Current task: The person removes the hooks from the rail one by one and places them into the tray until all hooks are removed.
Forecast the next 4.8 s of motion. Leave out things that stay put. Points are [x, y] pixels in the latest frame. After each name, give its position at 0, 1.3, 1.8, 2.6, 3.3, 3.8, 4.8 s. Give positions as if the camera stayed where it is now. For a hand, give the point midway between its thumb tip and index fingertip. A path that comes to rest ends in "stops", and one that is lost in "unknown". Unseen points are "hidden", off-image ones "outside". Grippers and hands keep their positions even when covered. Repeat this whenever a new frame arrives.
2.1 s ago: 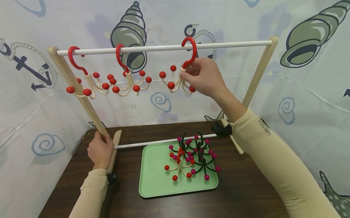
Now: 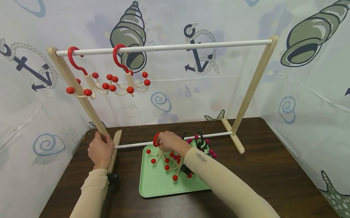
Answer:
cream multi-prong hanger with red hook and red balls: [129, 77] [129, 77] [128, 77] [129, 72] [158, 86] [153, 152] [152, 166]
right hand: [154, 145] [133, 80] [121, 76] [123, 73] [152, 88] [147, 152] [147, 164]

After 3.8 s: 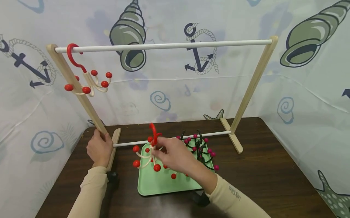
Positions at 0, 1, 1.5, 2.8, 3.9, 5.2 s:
cream multi-prong hanger with red hook and red balls: [152, 151] [151, 165] [152, 165] [153, 164] stops
cream multi-prong hanger with red hook and red balls: [87, 76] [87, 76] [87, 76] [87, 76] [88, 77] [107, 61]
right hand: [147, 150] [146, 163] [147, 163] [140, 155] [80, 76] [101, 66]

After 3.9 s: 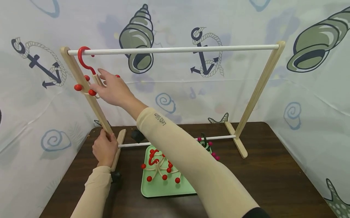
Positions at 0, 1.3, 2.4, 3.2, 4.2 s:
cream multi-prong hanger with red hook and red balls: [97, 78] [116, 64] [151, 165] [158, 183] [159, 177]
right hand: [91, 77] [111, 68] [147, 164] [155, 182] [155, 175]

